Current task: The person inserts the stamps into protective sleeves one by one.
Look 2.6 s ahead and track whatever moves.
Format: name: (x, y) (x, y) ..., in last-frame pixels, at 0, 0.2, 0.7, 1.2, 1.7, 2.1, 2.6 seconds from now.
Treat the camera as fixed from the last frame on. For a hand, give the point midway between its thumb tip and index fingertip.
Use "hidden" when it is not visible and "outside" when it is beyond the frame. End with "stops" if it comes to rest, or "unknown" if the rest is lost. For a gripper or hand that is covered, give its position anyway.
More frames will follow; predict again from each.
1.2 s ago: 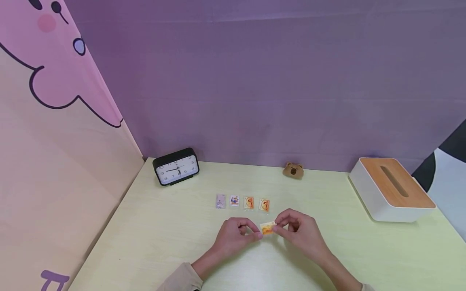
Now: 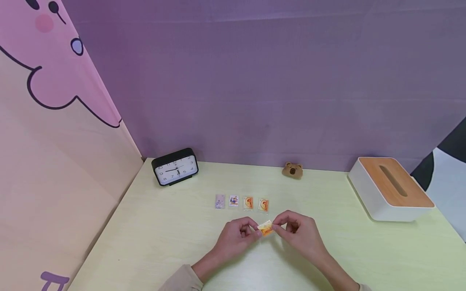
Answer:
yellow-orange stamp in clear sleeve: (266, 229) (265, 229) (264, 228) (264, 225) (264, 225) (271, 222) (280, 215)
right hand: (280, 223) (279, 223) (278, 224) (276, 224) (277, 223) (284, 219) (293, 212)

